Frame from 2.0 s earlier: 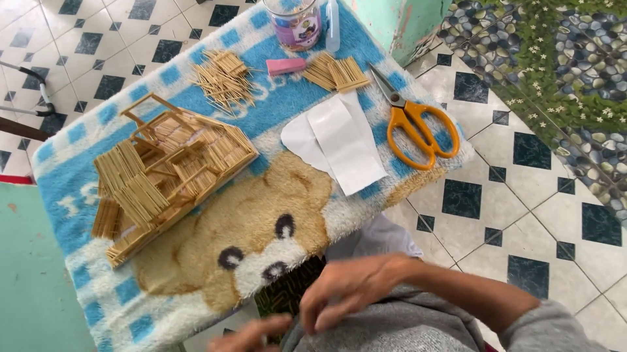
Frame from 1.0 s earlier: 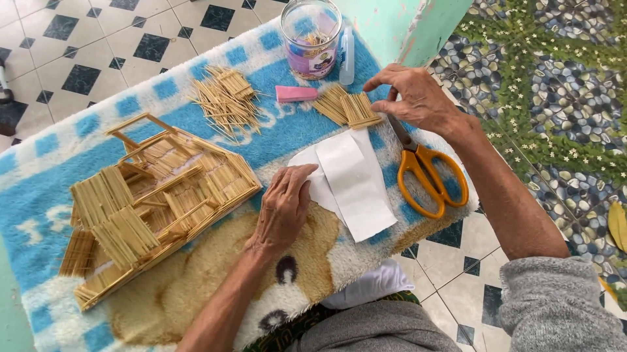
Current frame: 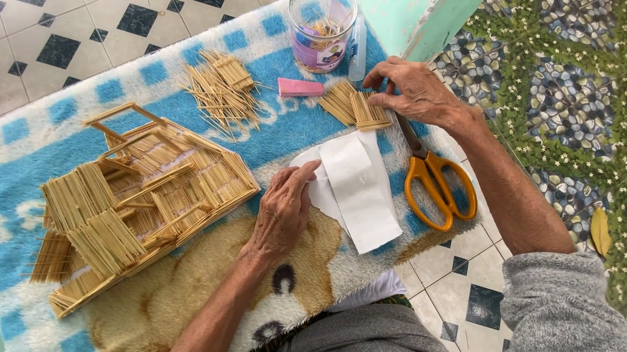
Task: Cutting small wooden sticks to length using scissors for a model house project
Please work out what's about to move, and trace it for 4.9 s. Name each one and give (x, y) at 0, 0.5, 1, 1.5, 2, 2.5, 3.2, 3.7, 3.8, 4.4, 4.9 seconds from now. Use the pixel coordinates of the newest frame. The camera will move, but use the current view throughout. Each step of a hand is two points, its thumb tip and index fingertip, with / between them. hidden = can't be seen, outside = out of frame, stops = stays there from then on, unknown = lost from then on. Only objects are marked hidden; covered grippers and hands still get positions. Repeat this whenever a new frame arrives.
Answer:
square toothpick panel with crossbar: (338, 102) (338, 102) (338, 102) (327, 109) (350, 148) (346, 160) (336, 166) stops
toothpick panel with end bar: (370, 110) (369, 110) (370, 111) (356, 112) stops
left hand: (306, 183)/(315, 161) (304, 183)/(313, 162) (300, 184)/(313, 167) (300, 183)/(314, 167) (300, 182)/(314, 164) (302, 184)/(319, 165) (301, 188)/(317, 168) (302, 188)/(314, 181) stops
right hand: (369, 99)/(366, 86) (349, 90)/(357, 86) (343, 93)/(350, 89) (334, 95)/(339, 88) (366, 137)/(372, 132) (355, 154)/(364, 142) (340, 186)/(334, 136) (345, 191)/(335, 134) (351, 180)/(351, 135) (359, 183)/(362, 165) (356, 171)/(354, 158)

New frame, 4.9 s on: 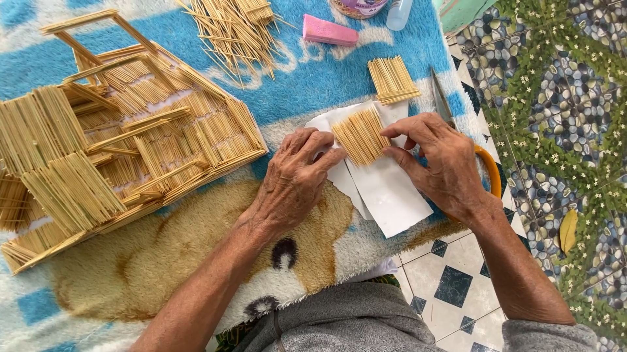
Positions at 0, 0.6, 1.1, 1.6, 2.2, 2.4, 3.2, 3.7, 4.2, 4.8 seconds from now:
square toothpick panel with crossbar: (362, 137) (359, 134) (378, 101) (369, 136) (365, 134) (368, 135) (364, 129) stops
left hand: (328, 156)/(343, 151) (329, 157)/(343, 151) (325, 156)/(337, 156) (308, 155)/(329, 143) (312, 151)/(332, 104) (313, 153)/(334, 104) (307, 158)/(338, 112) (307, 159)/(336, 112) (307, 157)/(336, 113) (320, 161)/(353, 143)
right hand: (386, 148)/(388, 132) (392, 141)/(379, 137) (402, 97)/(409, 95) (383, 119)/(384, 110) (376, 113)/(379, 104) (379, 116)/(381, 104) (375, 119)/(377, 90) (368, 146)/(358, 100) (367, 143)/(355, 101) (367, 140)/(355, 100)

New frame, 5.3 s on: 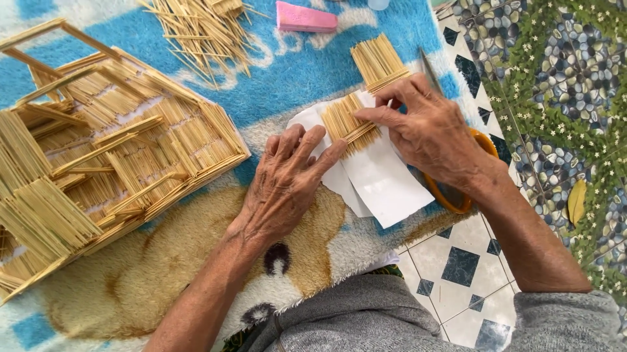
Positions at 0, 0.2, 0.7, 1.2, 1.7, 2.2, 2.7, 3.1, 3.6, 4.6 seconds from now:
orange-handled scissors: (451, 152) (451, 152) (451, 152) (461, 143) (476, 83) (371, 100) (378, 92) (365, 97) stops
left hand: (305, 160)/(340, 143) (301, 163)/(349, 139) (298, 164)/(353, 139) (295, 166)/(349, 138) (298, 166)/(348, 141) (305, 159)/(346, 141) (310, 160)/(344, 140) stops
right hand: (392, 113)/(359, 111) (395, 113)/(364, 109) (430, 142)/(457, 120) (450, 128)/(457, 116) (523, 48)/(538, 19) (385, 87)/(403, 59) (392, 77)/(419, 42) (386, 80)/(420, 38) (378, 86)/(402, 51) (390, 74)/(402, 50)

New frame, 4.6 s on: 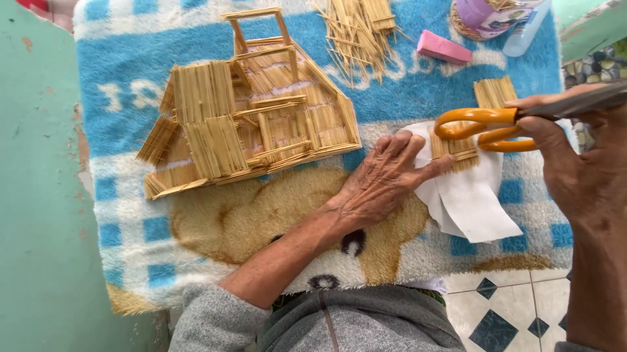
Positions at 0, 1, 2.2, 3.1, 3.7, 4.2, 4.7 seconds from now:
orange-handled scissors: (505, 122) (561, 196) (559, 191) stops
toothpick panel with end bar: (496, 94) (496, 94) (498, 103) (533, 111) (520, 111) (532, 114) (485, 186)
left hand: (398, 172)/(450, 158) (407, 168)/(456, 157) (407, 169)/(459, 157) (406, 170)/(459, 156) (407, 169)/(458, 156) (409, 167)/(458, 156) (415, 168)/(456, 156)
right hand: (529, 111)/(552, 94) (562, 172)/(575, 143) (524, 121)/(516, 95) (572, 117)/(595, 84) (565, 120)/(553, 93) (556, 110)/(564, 109) (508, 201)/(501, 191)

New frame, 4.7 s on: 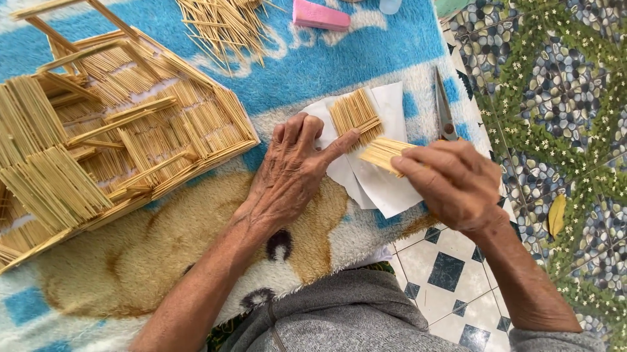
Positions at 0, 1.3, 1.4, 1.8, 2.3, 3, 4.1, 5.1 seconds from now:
toothpick panel with end bar: (388, 155) (373, 168) (374, 169) (376, 169) (373, 169) (373, 168) (377, 170) (377, 170)
left hand: (319, 153)/(354, 131) (317, 156)/(353, 131) (317, 157)/(353, 132) (311, 156)/(352, 131) (314, 155)/(352, 131) (316, 153)/(353, 131) (313, 152)/(357, 130) (358, 190)/(369, 150)
right hand: (410, 167)/(400, 158) (376, 195)/(376, 177) (379, 191)/(377, 171) (383, 193)/(376, 164) (379, 195)/(365, 172) (380, 191)/(364, 169) (376, 166)/(368, 122) (369, 163)/(357, 119)

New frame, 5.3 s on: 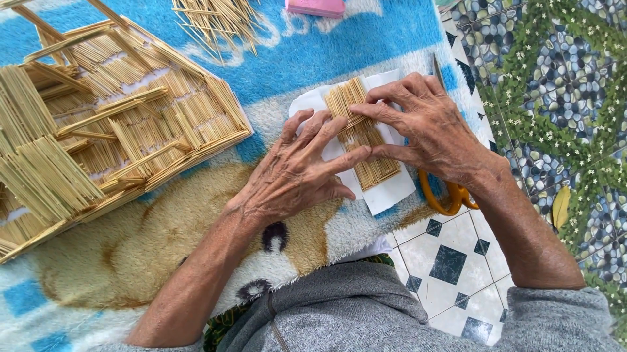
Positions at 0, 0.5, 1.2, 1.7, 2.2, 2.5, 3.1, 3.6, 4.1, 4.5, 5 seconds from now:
orange-handled scissors: (446, 161) (446, 161) (464, 143) (424, 114) (395, 127) (431, 120) stops
left hand: (356, 195)/(368, 150) (356, 193)/(360, 158) (353, 195)/(357, 159) (354, 192)/(358, 158) (353, 199)/(361, 158) (353, 197)/(361, 161) (353, 196)/(361, 158) (353, 196)/(361, 158) (354, 195)/(359, 154) (355, 198)/(359, 130) (354, 197)/(357, 126)
right hand: (365, 151)/(352, 107) (415, 130)/(424, 92) (453, 117)/(458, 115) (455, 105)/(470, 80) (413, 122)/(429, 97) (463, 109)/(480, 85) (426, 111)/(434, 83) (392, 176)/(393, 152) stops

